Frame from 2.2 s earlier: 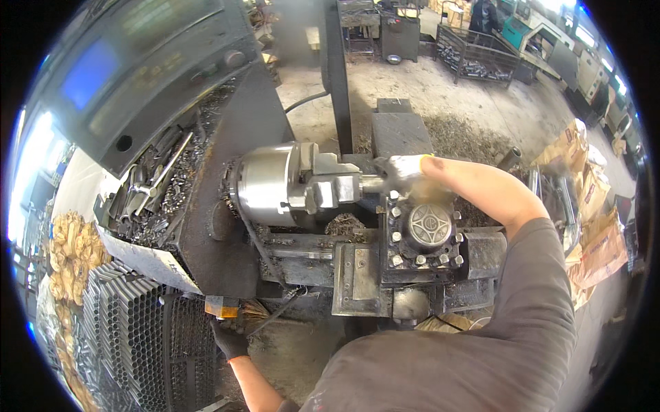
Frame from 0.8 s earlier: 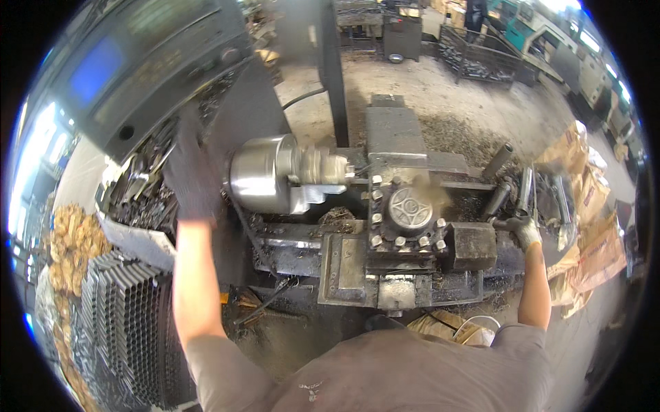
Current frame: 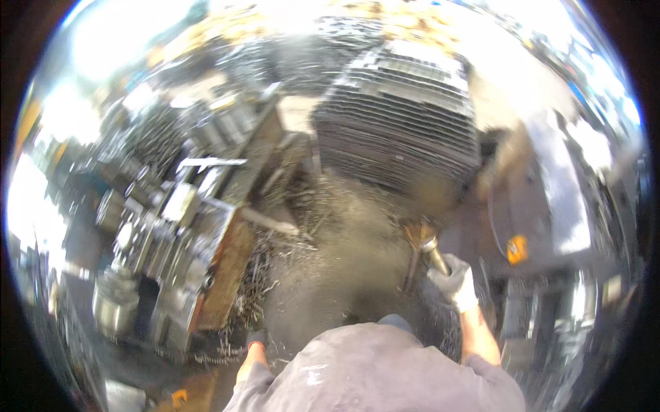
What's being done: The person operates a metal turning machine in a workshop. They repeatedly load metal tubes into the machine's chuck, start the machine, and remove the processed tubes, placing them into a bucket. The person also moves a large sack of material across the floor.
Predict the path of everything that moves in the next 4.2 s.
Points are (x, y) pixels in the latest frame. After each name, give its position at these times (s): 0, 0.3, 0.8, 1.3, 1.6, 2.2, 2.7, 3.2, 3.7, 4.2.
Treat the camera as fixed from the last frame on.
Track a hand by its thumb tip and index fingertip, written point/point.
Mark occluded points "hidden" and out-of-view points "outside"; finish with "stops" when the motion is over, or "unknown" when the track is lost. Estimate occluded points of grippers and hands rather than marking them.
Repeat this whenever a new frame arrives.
steel plug gauge with a wide head: (435, 255) (361, 238) (257, 199) (118, 223) (117, 224) (122, 235) (124, 241) (123, 242) (113, 208) (145, 253)
left hand: (266, 330)/(262, 331) (293, 349)/(293, 353) (271, 346)/(273, 350) (202, 410)/outside outside/(204, 407) (137, 265)/(133, 270) (114, 252)/(111, 255) (130, 264)/(127, 257) (133, 263)/(126, 254) (137, 269)/(131, 266)
right hand: (432, 273)/(439, 266) (363, 252)/(365, 242) (265, 207)/(259, 201) (125, 233)/(127, 228) (121, 236)/(125, 234) (127, 245)/(128, 242) (130, 250)/(128, 246) (129, 251)/(126, 247) (121, 215)/(120, 214) (153, 248)/(147, 247)

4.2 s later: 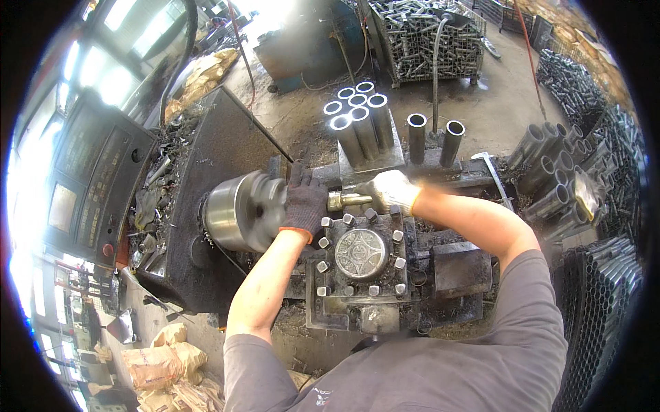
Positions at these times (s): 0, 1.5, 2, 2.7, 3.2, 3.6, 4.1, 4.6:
steel plug gauge with a wide head: (351, 200) (375, 195) (493, 214) hidden hidden hidden hidden hidden
short steel tube: (332, 201) (347, 198) (332, 200) (386, 193) (382, 199) hidden hidden hidden
short steel tube: (346, 140) (346, 140) (346, 140) (346, 140) (336, 151) (342, 199) (346, 196) (340, 190)
left hand: (323, 198)/(318, 184) (334, 200)/(331, 187) (317, 208)/(316, 183) (329, 201)/(315, 174) (320, 149)/(315, 143) (281, 287)/(273, 277) (222, 330)/(236, 333) (226, 328)/(235, 331)
right hand: (367, 210)/(360, 194) (395, 207)/(386, 201) (501, 231)/(503, 223) (413, 199)/(409, 194) (352, 179)/(358, 154) (373, 199)/(375, 186) (362, 207)/(363, 194) (360, 196)/(358, 186)

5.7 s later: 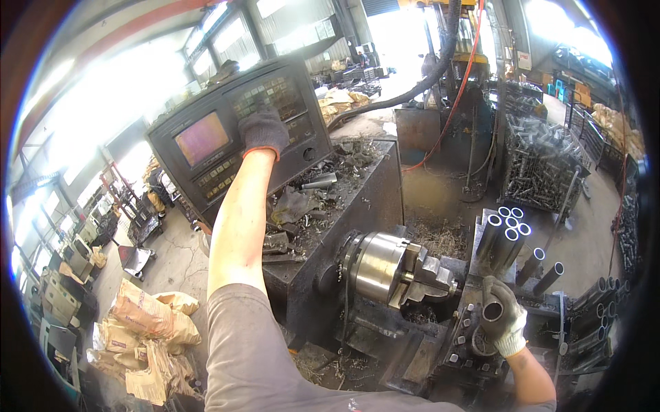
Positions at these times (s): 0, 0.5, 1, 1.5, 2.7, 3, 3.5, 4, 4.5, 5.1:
short steel tube: (493, 310) (492, 311) (492, 310) (492, 310) (492, 307) (493, 306) (494, 303) (496, 300) (499, 400) outside
left hand: (276, 127)/(265, 108) (302, 128)/(296, 113) (301, 126)/(294, 112) (299, 121)/(290, 103) (305, 104)/(298, 90) (304, 103)/(298, 90) (322, 187)/(303, 173) (285, 204)/(265, 185) (395, 322)/(394, 284) outside
right hand: (486, 305)/(495, 287) (486, 302)/(494, 290) (487, 303)/(494, 290) (487, 303)/(492, 290) (490, 304)/(494, 289) (490, 304)/(496, 288) (491, 301)/(497, 285) (483, 304)/(496, 282) (477, 390)/(489, 370) (560, 332)/(565, 331)

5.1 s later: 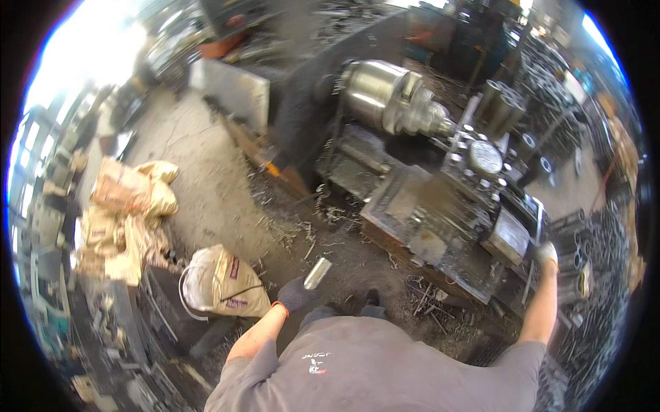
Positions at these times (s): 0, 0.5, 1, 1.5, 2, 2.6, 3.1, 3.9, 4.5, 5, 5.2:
steel plug gauge with a wide head: hidden (358, 224) (143, 369) (126, 398) (128, 406) outside outside outside (140, 376) hidden hidden
short steel tube: (317, 274) (219, 359) outside outside stops
left hand: (319, 294)/(307, 286) (235, 357)/(238, 355) (187, 408)/outside outside outside outside outside outside outside outside outside
right hand: (534, 246)/(539, 250) (362, 201)/(361, 185) (160, 357)/(155, 349) (139, 387)/(137, 388) (140, 395)/(138, 397) outside outside outside (142, 367)/(139, 364) (143, 392)/(143, 391) outside

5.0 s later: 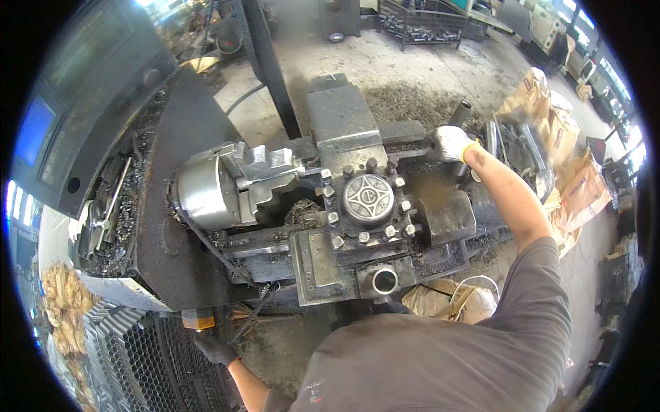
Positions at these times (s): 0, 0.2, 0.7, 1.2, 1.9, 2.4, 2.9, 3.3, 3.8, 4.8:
short steel tube: (296, 170) (296, 170) (308, 167) (320, 164) (496, 292) hidden hidden hidden hidden hidden
short steel tube: (384, 280) (384, 280) (384, 280) (384, 280) (384, 280) (383, 281) (317, 135) (326, 164) (283, 174) hidden
left hand: (200, 335)/(196, 333) (216, 320)/(214, 316) (311, 178)/(301, 148) (308, 179)/(302, 150) (291, 178)/(290, 149) (294, 182)/(293, 150) (222, 326)/(226, 316) (199, 336)/(204, 327) (200, 332)/(206, 325) (232, 186)/(208, 151)
right hand: (432, 156)/(431, 149) (368, 148)/(361, 140) (314, 178)/(308, 172) (316, 171)/(321, 174) (487, 300)/(491, 301) (384, 294)/(387, 260) (364, 138)/(361, 129) (358, 170)/(354, 165) (299, 163)/(290, 147) (467, 396)/(472, 396)

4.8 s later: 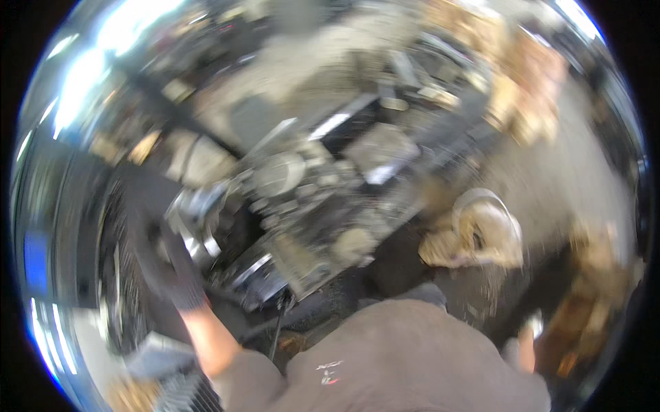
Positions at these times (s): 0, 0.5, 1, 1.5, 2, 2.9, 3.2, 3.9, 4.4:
metal wire hoop stand: (486, 220) (486, 220) (486, 220) (480, 228) (604, 226) (527, 293) (527, 307) (527, 307) hidden
tan paper sack of steel tubes: (474, 239) (474, 239) (474, 239) (474, 239) (474, 239) (472, 237) (462, 238) (462, 224) (547, 182)
left hand: (170, 229)/(145, 214) (444, 256)/(442, 250) (443, 239)/(439, 230) (446, 209)/(439, 210) (610, 173)/(601, 178) (453, 223)/(449, 199) (455, 209)/(452, 197) (448, 205)/(442, 206) (539, 156)/(536, 158)
right hand: (526, 309)/(532, 307) (546, 348)/(545, 354) (554, 368)/(553, 376) (479, 257)/(473, 259) (617, 295)/(616, 283) (509, 316)/(506, 318) (499, 256)/(493, 261) (479, 238)/(478, 245) (566, 205)/(565, 212)

